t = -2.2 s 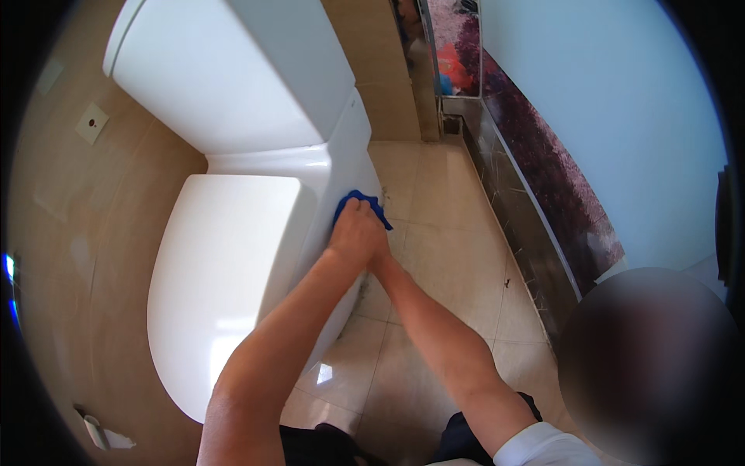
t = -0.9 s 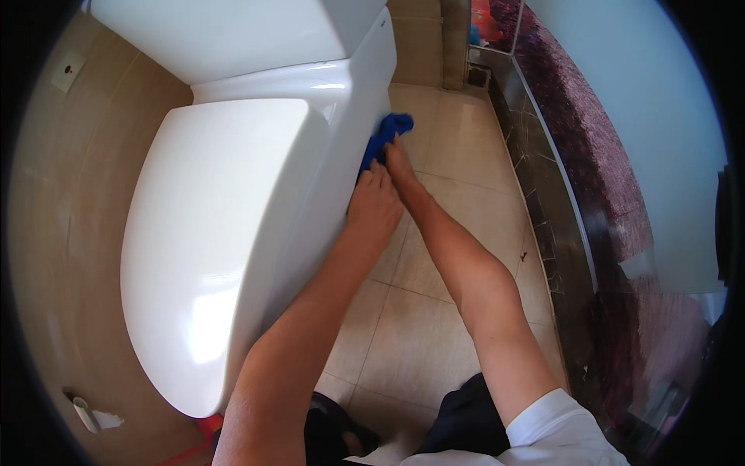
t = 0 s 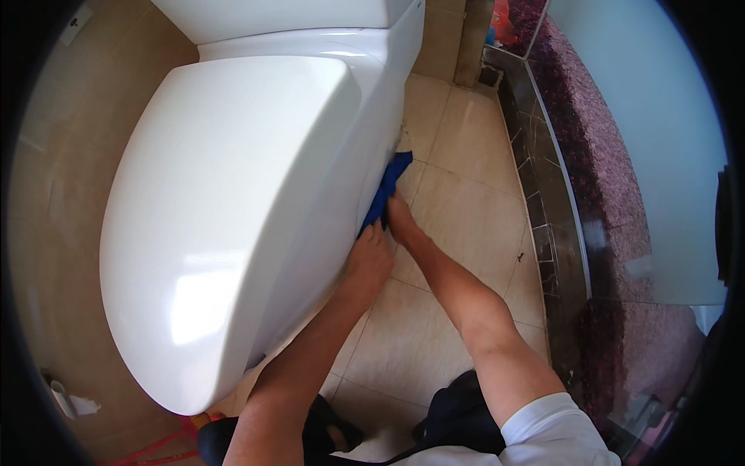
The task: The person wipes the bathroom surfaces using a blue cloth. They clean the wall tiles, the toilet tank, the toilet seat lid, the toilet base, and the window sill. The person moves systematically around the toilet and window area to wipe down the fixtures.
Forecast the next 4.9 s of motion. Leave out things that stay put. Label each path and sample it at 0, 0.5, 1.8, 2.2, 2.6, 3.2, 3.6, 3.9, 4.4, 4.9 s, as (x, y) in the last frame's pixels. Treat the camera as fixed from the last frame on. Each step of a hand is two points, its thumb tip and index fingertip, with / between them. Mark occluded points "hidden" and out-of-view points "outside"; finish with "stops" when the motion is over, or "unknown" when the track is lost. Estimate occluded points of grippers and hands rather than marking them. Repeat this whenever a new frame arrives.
blue cloth: (383, 192) (360, 255) (297, 204) (307, 290) (321, 304) (344, 275) (316, 312) (292, 347) (268, 375) (259, 360)
left hand: (374, 257)/(374, 241) (348, 310)/(351, 291) (314, 340)/(319, 307) (299, 364)/(307, 337) (293, 361)/(308, 337) (318, 329)/(331, 306) (297, 358)/(309, 336) (270, 385)/(280, 364) (260, 386)/(259, 392) (261, 367)/(234, 360)
right hand: (384, 197)/(379, 181) (357, 248)/(347, 248) (312, 240)/(296, 190) (322, 272)/(320, 243) (337, 277)/(345, 261) (355, 248)/(360, 237) (323, 293)/(314, 286) (296, 334)/(284, 331) (270, 406)/(250, 377) (292, 375)/(269, 358)

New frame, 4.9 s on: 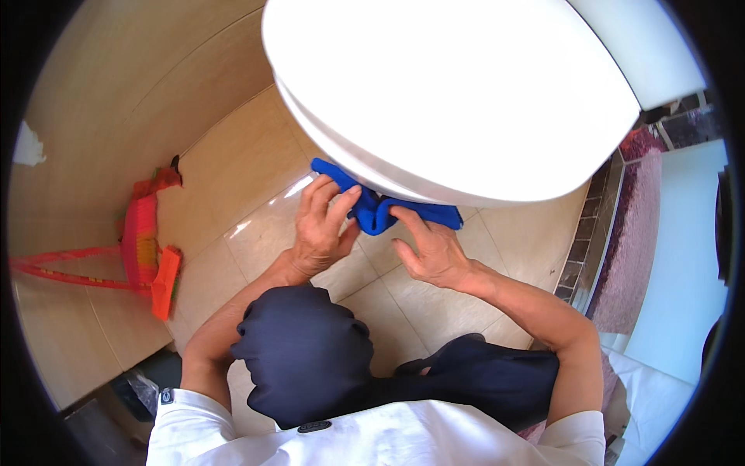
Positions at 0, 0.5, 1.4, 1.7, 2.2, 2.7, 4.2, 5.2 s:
blue cloth: (375, 206) (380, 194) (322, 142) (345, 169) (310, 113) (292, 61) (335, 110) (320, 59)
left hand: (350, 217)/(360, 186) (358, 188)/(342, 155) (305, 133)/(284, 101) (336, 160)/(312, 130) (312, 112)/(268, 70) (294, 39)/(268, 11) (347, 122)/(364, 123) (328, 29)/(348, 40)
right hand: (399, 243)/(396, 210) (400, 235)/(394, 198) (350, 253)/(341, 175) (360, 240)/(349, 185) (332, 250)/(318, 149) (262, 122)/(303, 18) (302, 100)/(315, 83) (294, 24)/(325, 13)

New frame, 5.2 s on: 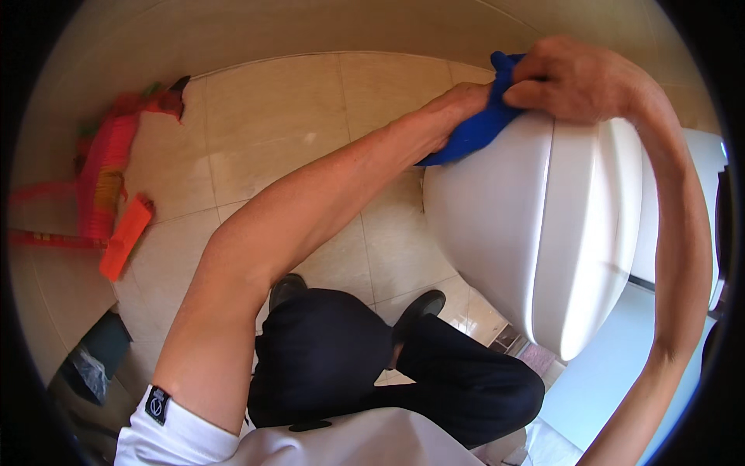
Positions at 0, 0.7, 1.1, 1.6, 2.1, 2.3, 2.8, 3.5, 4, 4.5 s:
blue cloth: (484, 121) (517, 94) (580, 76) (574, 73) (570, 88) (578, 82) (626, 108) (609, 117) (608, 89) (686, 78)
left hand: (507, 93)/(507, 114) (581, 66)/(542, 89) (614, 58)/(573, 72) (583, 71)/(557, 98) (568, 93)/(551, 124) (576, 95)/(563, 116) (630, 106)/(613, 125) (620, 134)/(608, 118) (622, 100)/(609, 87) unknown
right hand: (519, 92)/(536, 98) (605, 66)/(599, 94) (605, 73)/(593, 100) (587, 80)/(587, 104) (593, 92)/(589, 115) (598, 85)/(600, 106) (638, 104)/(631, 121) (617, 123)/(611, 131) (610, 89)/(602, 97) (675, 85)/(659, 65)

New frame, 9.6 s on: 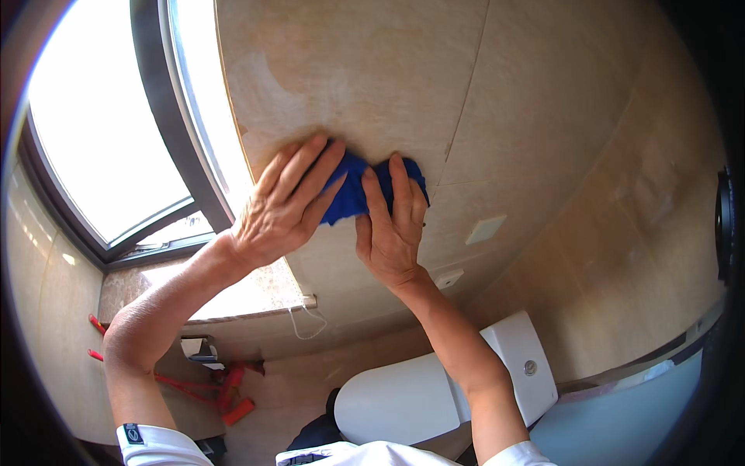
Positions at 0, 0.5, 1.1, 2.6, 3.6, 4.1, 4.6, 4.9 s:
blue cloth: (355, 186) (336, 167) (381, 169) (444, 212) (421, 248) (453, 200) (433, 215) (481, 176)
left hand: (317, 198)/(339, 174) (305, 179)/(312, 155) (330, 216)/(337, 206) (373, 215)/(398, 206) (406, 199)/(432, 173) (448, 133)/(473, 129) (415, 185)/(434, 182) (475, 135)/(505, 132)
right hand: (368, 210)/(366, 173) (361, 182)/(346, 156) (400, 188)/(423, 143) (517, 176)/(511, 167) (429, 262)/(430, 230) (503, 178)/(509, 175) (487, 193)/(492, 180) (536, 166)/(529, 163)

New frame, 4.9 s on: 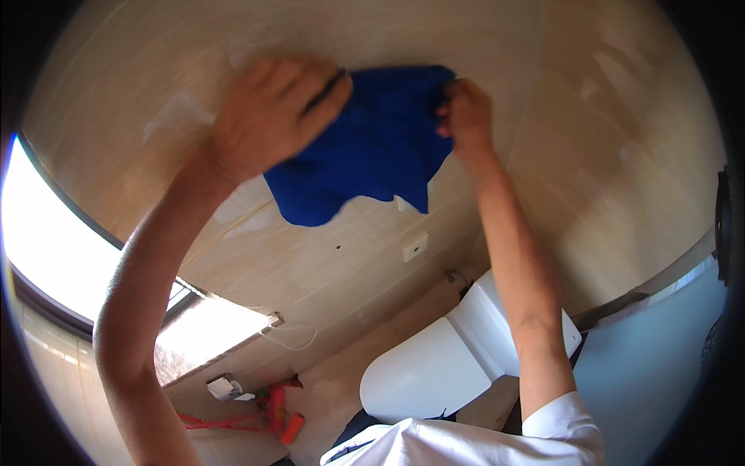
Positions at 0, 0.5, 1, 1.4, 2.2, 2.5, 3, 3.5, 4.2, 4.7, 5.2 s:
blue cloth: (363, 140) (379, 128) (375, 184) (404, 162) (447, 163) (446, 66) (448, 161) (457, 168) (425, 217) (426, 230) (428, 235)
left hand: (311, 107)/(342, 84) (325, 90)/(340, 76) (323, 184)/(339, 160) (365, 155)/(389, 140) (434, 155)/(452, 142) (421, 31)/(442, 11) (432, 162)/(439, 148) (442, 176)/(444, 165) (406, 226)/(410, 216) (404, 250)/(409, 239) (414, 254)/(421, 242)
right hand: (444, 94)/(437, 93) (457, 89)/(460, 73) (396, 175)/(417, 140) (404, 160)/(430, 134) (453, 153)/(454, 146) (442, 73)/(451, 58) (444, 163)/(448, 152) (439, 184)/(459, 177) (420, 218)/(420, 215) (414, 240)/(421, 234) (431, 240)/(430, 238)

